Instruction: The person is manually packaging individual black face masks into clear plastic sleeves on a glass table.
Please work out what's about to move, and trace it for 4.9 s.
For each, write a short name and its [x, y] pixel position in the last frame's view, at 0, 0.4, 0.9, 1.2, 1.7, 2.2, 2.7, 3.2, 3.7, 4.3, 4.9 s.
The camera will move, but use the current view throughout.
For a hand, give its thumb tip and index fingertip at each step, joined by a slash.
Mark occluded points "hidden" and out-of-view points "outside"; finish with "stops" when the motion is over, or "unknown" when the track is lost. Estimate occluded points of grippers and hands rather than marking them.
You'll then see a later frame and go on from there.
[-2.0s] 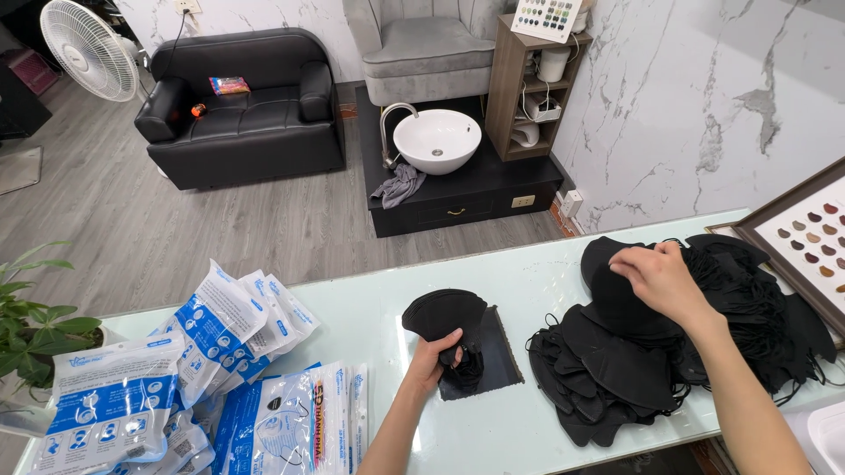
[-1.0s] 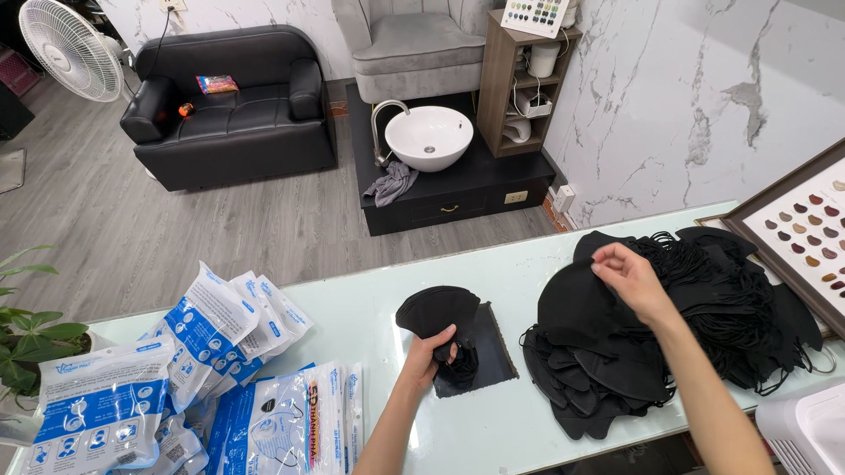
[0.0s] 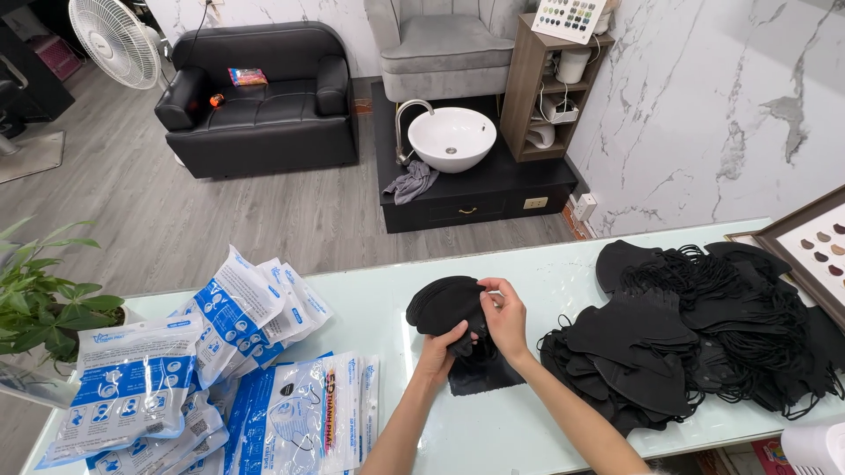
black face mask: [627, 326] [627, 326] [627, 326] [627, 326] [627, 326] [625, 331] [600, 325] [483, 309] [452, 307] [452, 308] hidden
left hand: [468, 326]/[452, 307] [464, 321]/[454, 308] [464, 318]/[461, 306] [451, 309]/[449, 301] [436, 311]/[436, 297] [447, 313]/[441, 298] [449, 313]/[443, 299] [426, 307]/[454, 303] [402, 312]/[469, 310] [468, 330]/[459, 311] [472, 330]/[468, 317]
right hand: [485, 296]/[479, 285] [473, 293]/[482, 274] [462, 312]/[470, 291] [466, 340]/[467, 316] [502, 347]/[501, 313] [603, 337]/[610, 310] [605, 306]/[609, 301] [508, 299]/[506, 294] [478, 298]/[479, 298] [476, 284]/[469, 279] [540, 301]/[527, 286]

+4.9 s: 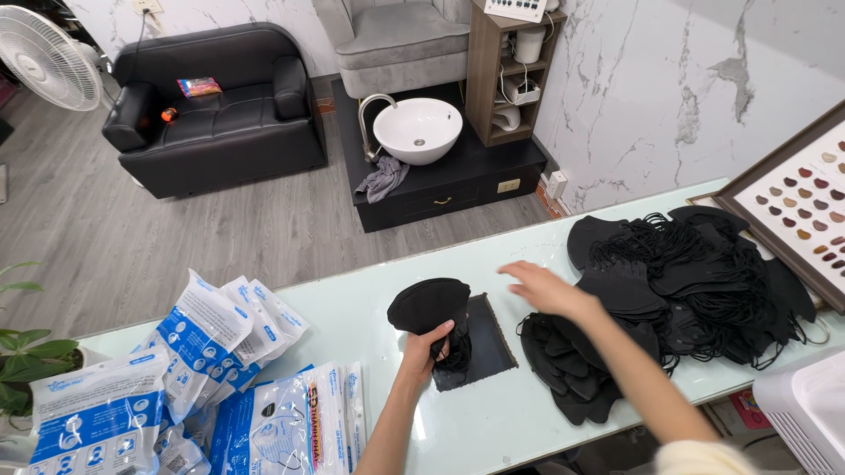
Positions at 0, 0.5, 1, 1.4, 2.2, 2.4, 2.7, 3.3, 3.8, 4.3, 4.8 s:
black face mask: [622, 290] [617, 291] [590, 271] [483, 279] [422, 302] [421, 301] [423, 301] hidden hidden hidden hidden
black face mask: hidden hidden hidden [618, 294] [618, 294] [618, 294] [618, 294] [618, 294] [617, 294] [506, 267] [430, 300]
left hand: [451, 323]/[447, 310] [452, 324]/[447, 310] [449, 323]/[437, 306] [442, 315]/[436, 302] [438, 317]/[438, 301] [441, 318]/[436, 302] [443, 323]/[437, 305] [444, 322]/[436, 304] [442, 321]/[432, 304] [431, 312]/[425, 298] [383, 315]/[420, 297]
right hand: [514, 287]/[500, 273] [611, 283]/[582, 284] [591, 256]/[593, 253] [510, 267]/[514, 260] [447, 296]/[457, 291] [443, 298]/[459, 269] [436, 302]/[445, 265] [599, 281]/[575, 282] [602, 283]/[600, 276] [534, 268]/[544, 264] [464, 287]/[467, 290]

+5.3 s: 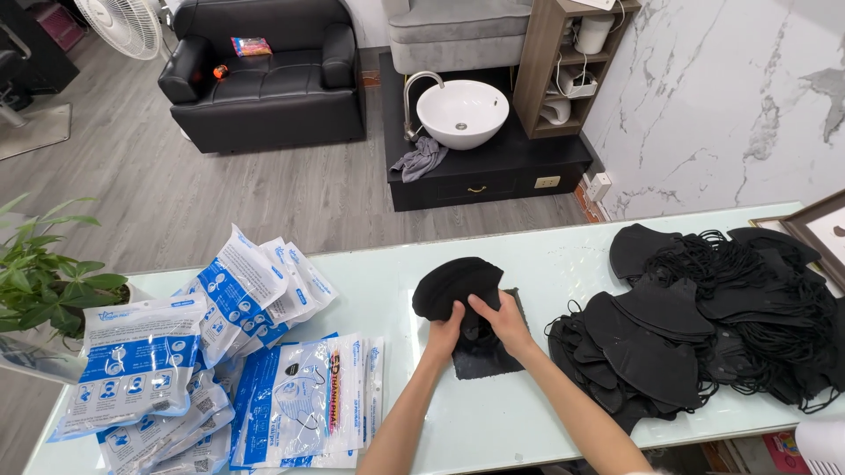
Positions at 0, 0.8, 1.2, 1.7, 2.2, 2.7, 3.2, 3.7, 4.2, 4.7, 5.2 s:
stack of black face masks: [457, 289] [469, 298] [470, 300] [469, 302] [472, 305] [462, 305] [467, 294] [466, 296] [477, 290] [514, 268] [511, 270]
blue and white printed plastic sleeve: [300, 400] [300, 400] [300, 400] [300, 400] [300, 400] [300, 400] [300, 400] [290, 408] [337, 366] [431, 332] [432, 336]
left hand: [462, 296]/[450, 291] [469, 303]/[447, 274] [484, 309]/[465, 276] [475, 304]/[455, 281] [482, 310]/[454, 293] [467, 303]/[439, 311] [407, 347]/[381, 327] [354, 388]/[359, 394] [338, 357]/[362, 356] [475, 352]/[475, 355] [458, 340]/[460, 339]
right hand: [465, 294]/[464, 286] [472, 309]/[481, 284] [468, 315]/[478, 279] [482, 308]/[476, 287] [492, 307]/[488, 289] [470, 319]/[470, 310] [478, 301]/[483, 293] [476, 304]/[481, 295] [485, 297]/[490, 284] [520, 275]/[529, 267] [516, 279]/[525, 264]

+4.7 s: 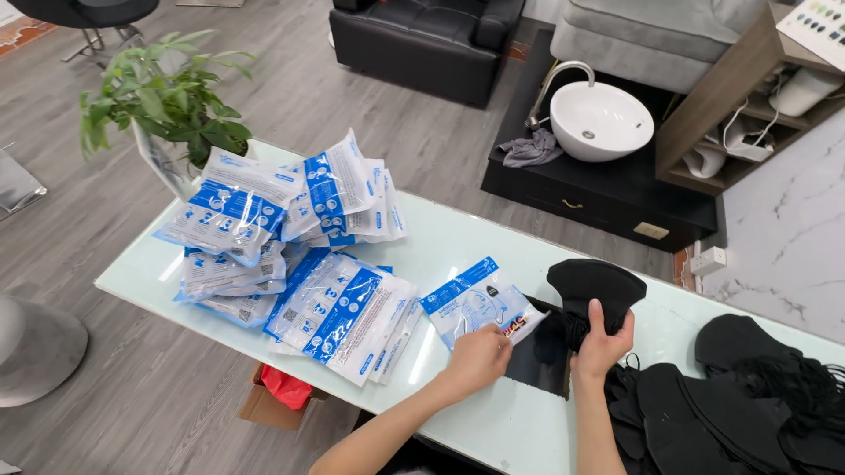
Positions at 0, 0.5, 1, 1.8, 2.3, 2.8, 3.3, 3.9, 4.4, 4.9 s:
stack of black face masks: [594, 290] [590, 290] [531, 298] [556, 292] [547, 297] [540, 305] [535, 322] [527, 336] [541, 315] [524, 305]
blue and white printed plastic sleeve: [481, 307] [480, 311] [481, 332] [467, 265] [468, 268] [474, 271] [480, 284] [520, 323] [536, 291] [527, 313]
left hand: [511, 347]/[509, 351] [501, 328]/[502, 328] [520, 338]/[519, 325] [500, 292]/[500, 285] [504, 292]/[507, 291] [514, 288]/[514, 292] [525, 312]/[520, 314] [555, 384]/[570, 378] [540, 299]/[540, 304] [543, 287]/[543, 282]
right hand: [598, 300]/[610, 296] [592, 301]/[608, 291] [540, 304]/[546, 297] [565, 302]/[572, 295] [560, 304]/[569, 301] [541, 311]/[552, 315] [521, 324]/[522, 317] [532, 321]/[532, 306] [533, 332]/[544, 290] [519, 336]/[513, 325]

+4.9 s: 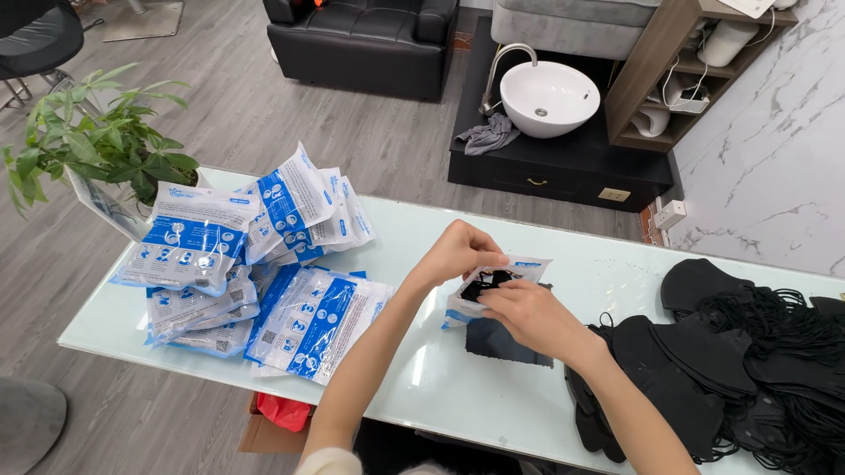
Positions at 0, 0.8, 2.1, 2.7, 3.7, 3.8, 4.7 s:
blue and white printed plastic sleeve: [491, 290] [505, 287] [491, 308] [495, 302] [496, 305] stops
left hand: [504, 263]/[504, 258] [472, 265]/[490, 267] [474, 272]/[482, 271] [465, 268]/[474, 268] [472, 270]/[473, 271] [482, 280]/[481, 275] [489, 285]/[492, 283]
right hand: [490, 314]/[483, 305] [510, 276]/[500, 272] [511, 289]/[521, 290] [530, 286]/[531, 266] [527, 284]/[531, 287] [528, 281]/[532, 286] [512, 284]/[512, 287]

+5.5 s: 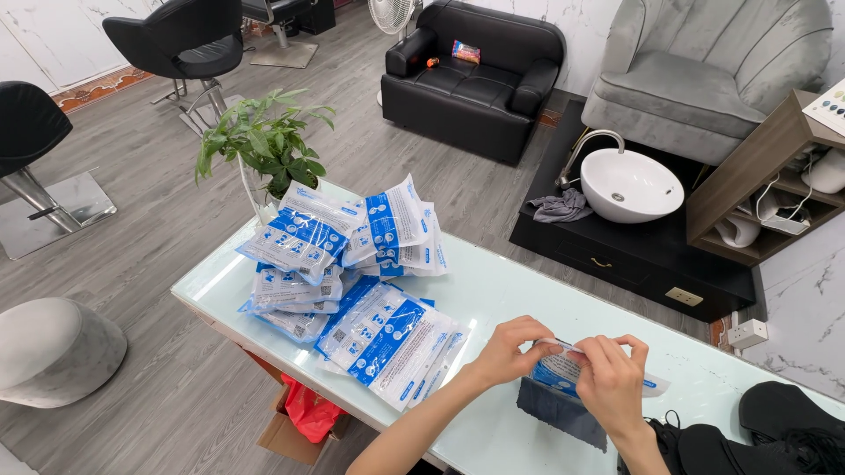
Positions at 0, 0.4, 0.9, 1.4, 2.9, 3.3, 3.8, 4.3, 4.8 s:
blue and white printed plastic sleeve: [568, 369] [566, 371] [565, 371] [566, 359] [589, 348] [551, 291] [319, 203] [322, 221] [323, 220]
left hand: [559, 348]/[559, 348] [543, 335]/[550, 339] [551, 335]/[556, 334] [542, 324]/[550, 323] [567, 365]/[562, 332] [512, 322]/[509, 294] [311, 232]/[310, 198] [354, 250]/[321, 211] [539, 289]/[537, 269]
right hand: [581, 344]/[578, 355] [597, 358]/[597, 354] [603, 356]/[598, 360] [625, 354]/[621, 359] [602, 359]/[606, 351] [630, 357]/[599, 352] [612, 352]/[587, 356] [606, 353]/[584, 359] [605, 353]/[582, 359]

